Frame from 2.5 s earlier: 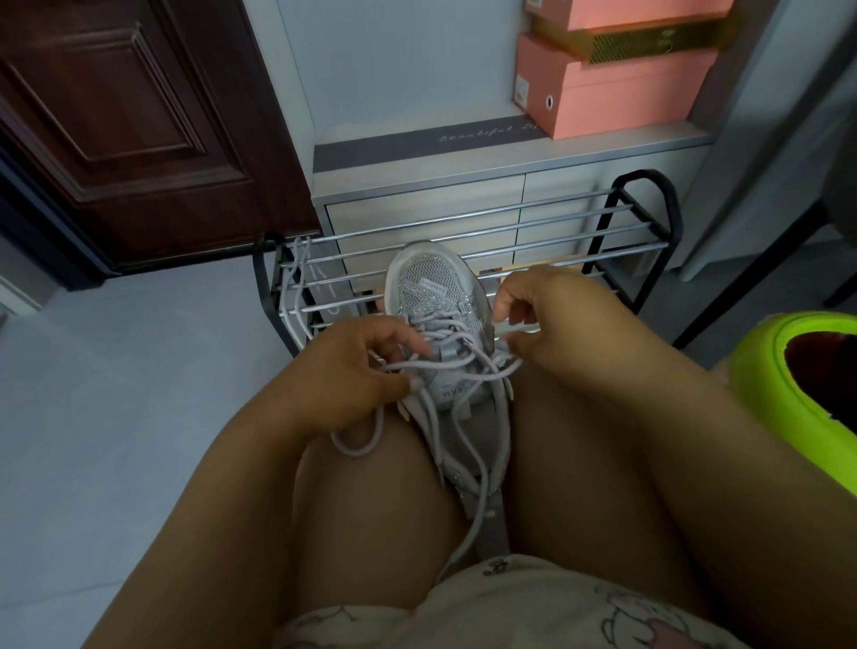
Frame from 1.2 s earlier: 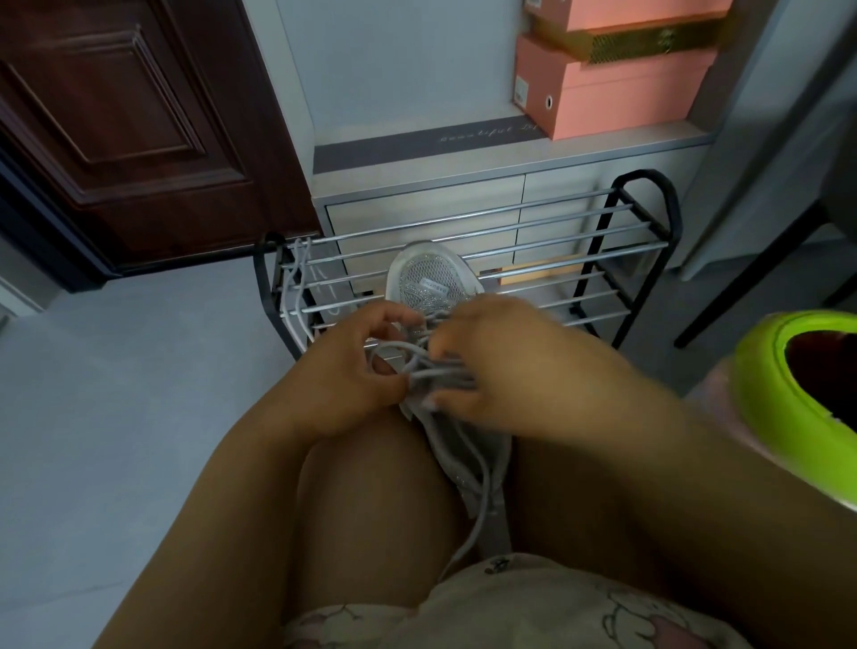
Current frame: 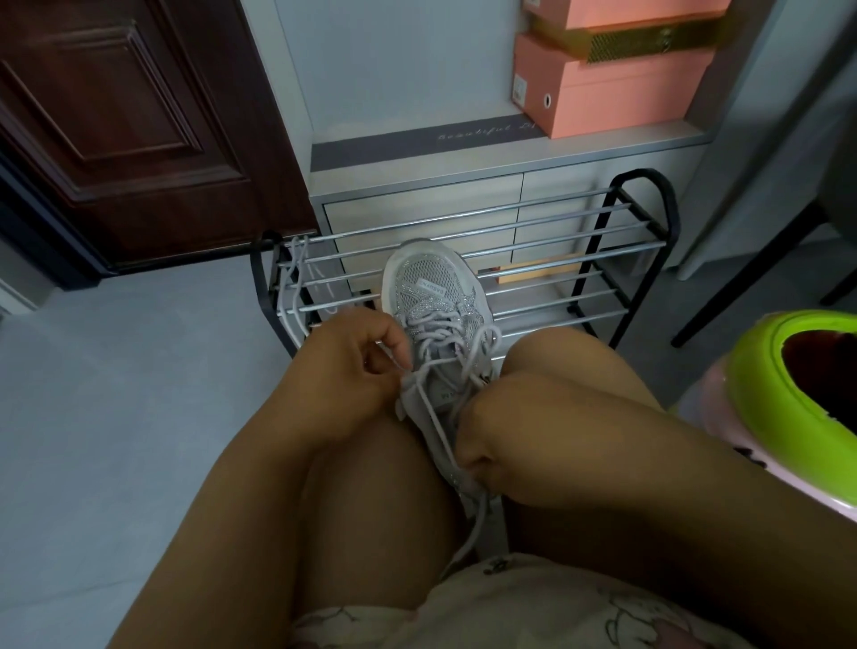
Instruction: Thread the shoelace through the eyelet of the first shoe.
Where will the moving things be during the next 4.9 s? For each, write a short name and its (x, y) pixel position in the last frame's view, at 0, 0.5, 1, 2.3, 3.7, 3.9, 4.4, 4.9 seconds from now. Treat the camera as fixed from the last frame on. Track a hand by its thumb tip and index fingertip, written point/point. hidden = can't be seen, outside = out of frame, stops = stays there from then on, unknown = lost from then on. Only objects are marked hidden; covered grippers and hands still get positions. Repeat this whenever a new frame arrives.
white mesh sneaker: (442, 364) (457, 368) (467, 356) (457, 365) (445, 370) (451, 369) stops
white shoelace: (442, 368) (468, 368) (480, 364) (464, 375) (446, 362) (451, 361) (450, 359) (452, 354)
left hand: (392, 375)/(410, 368) (439, 377)/(447, 372) (481, 377)/(480, 379) (456, 385)/(465, 401) (421, 382)/(435, 338) (415, 388)/(442, 325) (427, 385)/(444, 339) (426, 317)/(428, 316)
right hand: (459, 467)/(513, 458) (484, 382)/(495, 340) (496, 365)/(505, 324) (504, 373)/(493, 344) (439, 338)/(436, 333) (460, 346)/(465, 336) (467, 344)/(452, 331) (447, 312)/(440, 303)

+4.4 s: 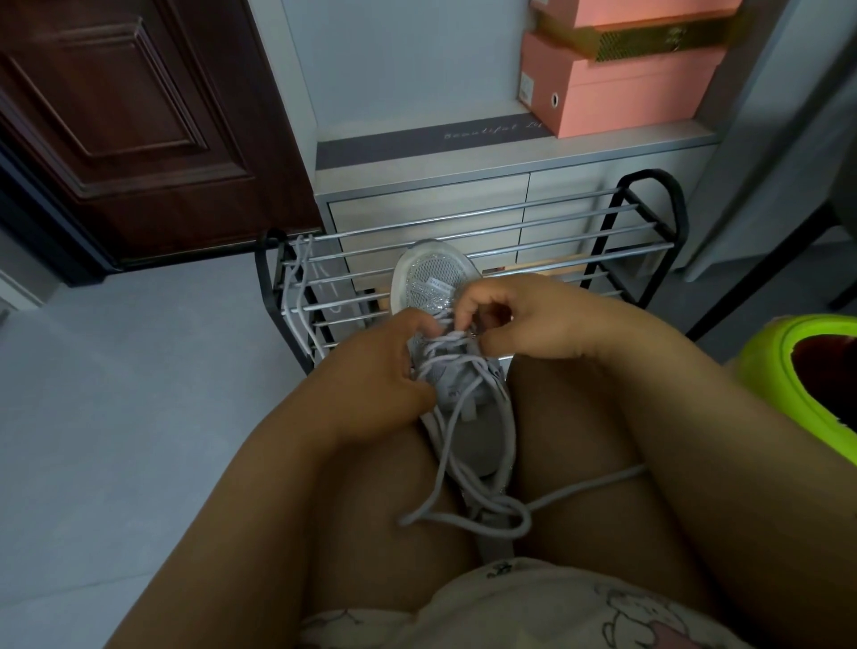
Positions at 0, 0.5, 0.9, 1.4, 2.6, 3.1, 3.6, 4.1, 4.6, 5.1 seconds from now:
white shoelace: (455, 361) (457, 356) (456, 355) (458, 355) (456, 339) (444, 375) (466, 389) (463, 348) (460, 332) (444, 360)
left hand: (433, 387)/(450, 341) (432, 318)/(433, 317) (418, 314)/(426, 322) (414, 312)/(424, 317) (419, 351)/(413, 347) (438, 343)/(420, 336) (425, 327)/(408, 333) (468, 385)/(465, 378) (461, 386)/(446, 400) (429, 353)/(441, 340)
right hand: (473, 346)/(458, 333) (452, 313)/(445, 304) (449, 316)/(446, 317) (457, 308)/(452, 313) (496, 355)/(486, 325) (457, 416)/(466, 412) (463, 375)/(453, 356) (449, 306)/(457, 287) (470, 276)/(469, 259) (478, 396)/(452, 388)

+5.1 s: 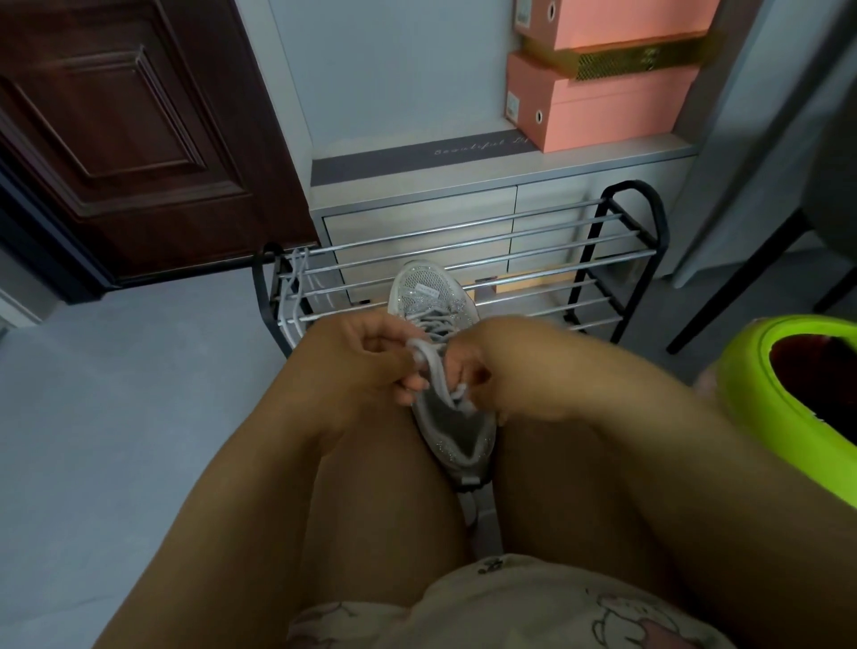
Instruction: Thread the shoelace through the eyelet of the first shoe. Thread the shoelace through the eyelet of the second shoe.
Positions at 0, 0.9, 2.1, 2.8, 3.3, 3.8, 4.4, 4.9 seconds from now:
white mesh sneaker: (442, 371) (443, 372) hidden (508, 414) (501, 421) (495, 426) stops
white shoelace: (434, 364) (442, 360) (492, 382) stops
left hand: (418, 356)/(429, 343) (434, 354)/(404, 364) unknown
right hand: (465, 396)/(440, 389) (456, 349)/(471, 333) unknown

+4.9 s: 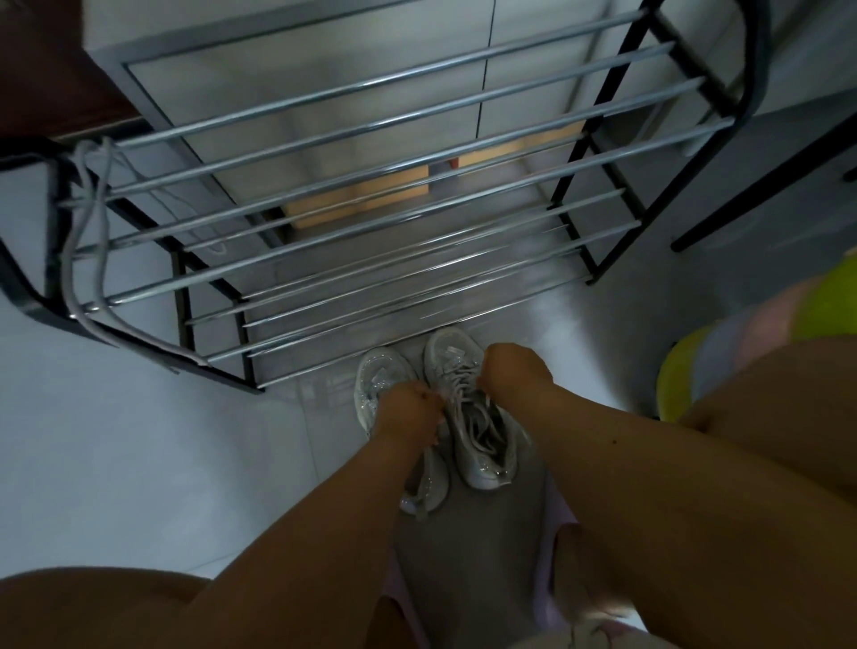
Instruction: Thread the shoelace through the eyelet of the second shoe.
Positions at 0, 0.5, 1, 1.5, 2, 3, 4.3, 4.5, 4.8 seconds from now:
white mesh sneaker: (470, 408) (453, 378) (453, 378) (453, 378) (453, 378) hidden hidden hidden hidden
white mesh sneaker: (384, 401) (400, 430) (397, 430) (405, 442) (408, 470) outside outside stops
white shoelace: (88, 248) (88, 248) (88, 248) (88, 248) (88, 248) (88, 248) (164, 34) outside hidden
left hand: (435, 399)/(438, 413) (379, 412)/(367, 423) (365, 428)/(364, 432) (376, 438)/(366, 439) (353, 432)/(344, 464) (216, 589)/outside unknown
right hand: (480, 376)/(490, 375) (414, 395)/(425, 397) (406, 410)/(414, 409) (421, 408)/(432, 400) (423, 413)/(436, 431) outside/(574, 608) (172, 240)/(233, 139) unknown

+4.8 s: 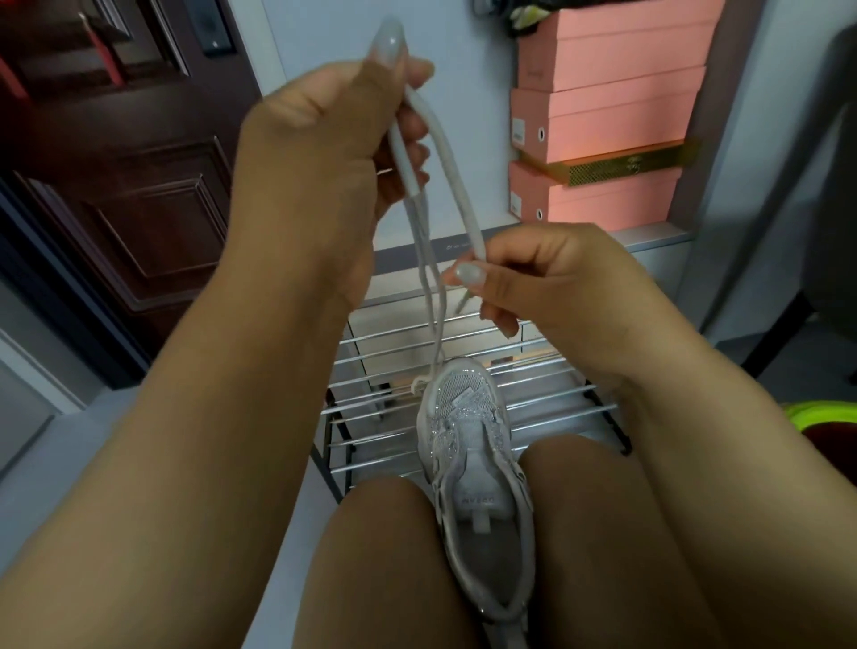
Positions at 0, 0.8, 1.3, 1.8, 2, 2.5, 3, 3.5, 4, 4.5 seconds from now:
white mesh sneaker: (475, 482) (482, 486) (487, 488) stops
white shoelace: (426, 227) (461, 340) (439, 379) (446, 389) (444, 394) (445, 395) (446, 399) (456, 406) (478, 412) (486, 424)
left hand: (385, 51)/(434, 87) (481, 419)/(475, 429) (490, 447)/(489, 436) (491, 449)/(492, 434) (491, 447)/(495, 437) (496, 446)/(493, 434) (496, 448)/(494, 434) (481, 434)/(489, 428) (492, 442)/(495, 439) (481, 430)/(473, 447)
right hand: (454, 265)/(455, 290) (492, 387)/(501, 395) (481, 404)/(494, 415) (488, 411)/(497, 412) (487, 419)/(493, 417) (489, 405)/(498, 406) (489, 406)/(499, 413) (479, 427)/(499, 425) (522, 459)/(499, 423) (524, 459)/(496, 418)

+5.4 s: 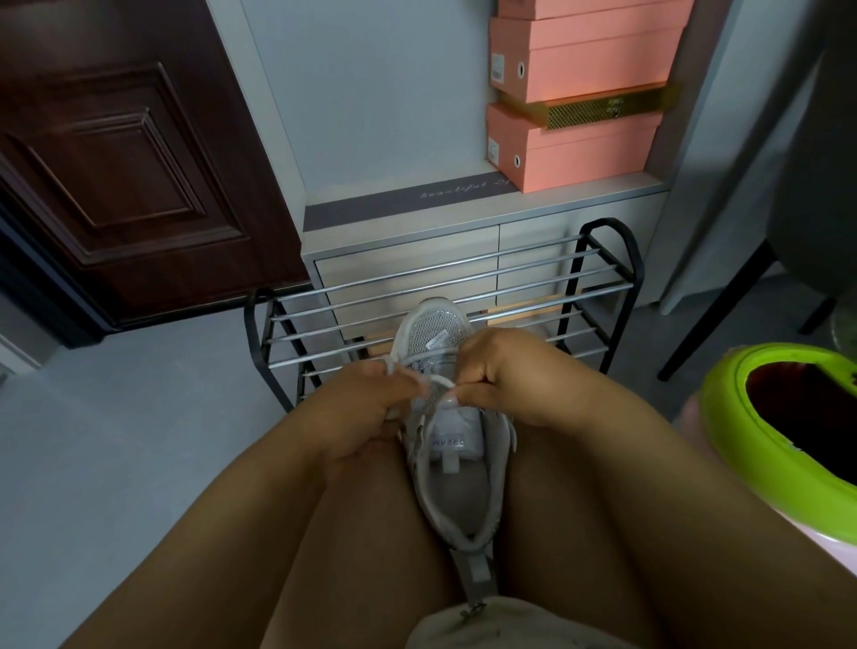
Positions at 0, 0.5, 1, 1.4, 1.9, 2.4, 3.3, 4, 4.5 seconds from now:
white mesh sneaker: (453, 426) (450, 427) (449, 473) (445, 400) (450, 403) (437, 426) (435, 433) (435, 429) (437, 427)
white shoelace: (426, 377) (421, 367) (420, 362) (444, 356) (446, 363) (415, 358) (402, 357) (405, 359) (418, 362)
left hand: (432, 385)/(427, 395) (410, 346)/(420, 379) (422, 378)/(420, 373) (460, 399)/(437, 363) (444, 369)/(438, 357) (374, 323)/(398, 340) (401, 362)/(402, 355) (406, 354)/(390, 373) (404, 382)/(396, 385)
right hand: (440, 405)/(460, 404) (425, 458)/(445, 469) (408, 459)/(428, 472) (430, 488)/(447, 491) (423, 504)/(442, 522) (403, 393)/(457, 417) (430, 400)/(432, 388) (411, 393)/(408, 390) (430, 399)/(406, 392)

